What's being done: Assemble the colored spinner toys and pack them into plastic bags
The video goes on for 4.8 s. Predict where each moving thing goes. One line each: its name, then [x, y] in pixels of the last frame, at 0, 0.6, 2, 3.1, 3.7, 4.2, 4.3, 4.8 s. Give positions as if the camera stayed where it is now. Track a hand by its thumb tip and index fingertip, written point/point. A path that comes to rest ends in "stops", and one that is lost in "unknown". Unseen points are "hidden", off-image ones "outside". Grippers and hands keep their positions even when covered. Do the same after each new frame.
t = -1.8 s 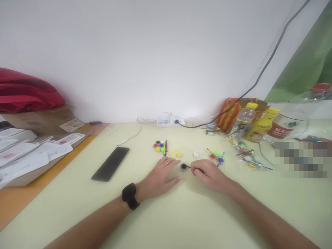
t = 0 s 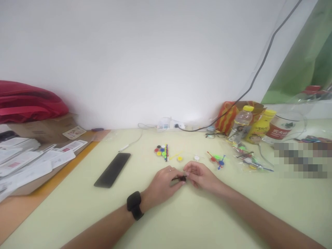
black spinner arrow: [180, 178] [182, 176] [186, 177] [183, 177] [181, 173] [183, 171] stops
black round spinner base: [183, 178] [183, 178] [183, 177] [183, 177] [182, 173] stops
left hand: [183, 182]/[186, 179] [182, 181]/[186, 178] [175, 168]/[179, 167] [176, 169]/[179, 167] [181, 170]/[185, 169] [180, 170]/[180, 168] stops
right hand: [184, 173]/[185, 173] [184, 174]/[185, 174] [194, 163]/[196, 171] [188, 179]/[183, 179] [189, 175]/[184, 175] [192, 174]/[189, 157] [192, 174]/[193, 154] [189, 170]/[190, 169]

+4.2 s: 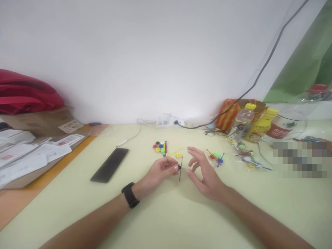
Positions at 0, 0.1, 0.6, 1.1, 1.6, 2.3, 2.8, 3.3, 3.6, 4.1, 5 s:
right hand: [190, 171]/[188, 154] [190, 171]/[193, 151] [187, 167]/[188, 166] [188, 169]/[186, 167] [191, 166]/[189, 167] [183, 172]/[186, 173] [192, 171]/[188, 163] [187, 169]/[190, 167] [187, 170]/[194, 171] [187, 173]/[195, 173] [187, 173]/[182, 173]

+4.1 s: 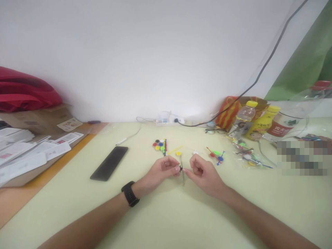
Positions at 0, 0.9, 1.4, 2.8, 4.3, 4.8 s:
black spinner arrow: [183, 170] [182, 168] [208, 156] [214, 156] stops
black round spinner base: [181, 169] [181, 168] [210, 160] [214, 157] stops
white round spinner base: [196, 153] [196, 153] [196, 153] hidden [176, 166] [178, 168]
white spinner arrow: hidden hidden hidden [190, 160] [180, 165] [175, 169]
right hand: [186, 170]/[195, 171] [187, 171]/[182, 171] [211, 161]/[213, 163] [195, 161]/[189, 161] [186, 165]/[180, 162] [185, 170]/[180, 169]

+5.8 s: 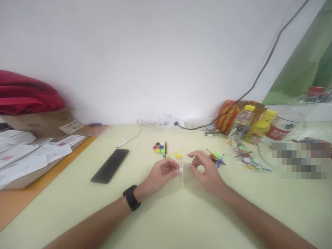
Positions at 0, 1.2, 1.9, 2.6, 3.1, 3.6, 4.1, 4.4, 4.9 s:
right hand: [191, 164]/[188, 159] [185, 172]/[187, 173] [198, 157]/[195, 166] [188, 169]/[187, 159] [190, 163]/[184, 164] [188, 169]/[187, 157] [187, 167]/[193, 173] [194, 160]/[197, 169] [195, 161]/[197, 168]

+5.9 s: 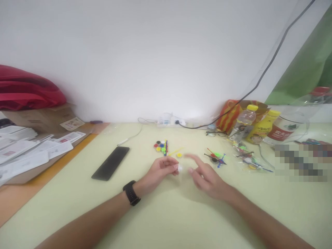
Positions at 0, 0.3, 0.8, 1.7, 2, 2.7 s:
white spinner arrow: [181, 169] [180, 168] [180, 170] [175, 159] [177, 162] [184, 174]
left hand: [179, 166]/[179, 165] [179, 166]/[179, 164] [181, 170]/[180, 166] [174, 157]/[174, 165] [176, 160]/[177, 167] [184, 172]/[183, 172]
right hand: [191, 171]/[186, 162] [189, 168]/[190, 164] [192, 167]/[192, 164] [195, 164]/[195, 163] [194, 164]/[196, 170] [194, 165]/[196, 172]

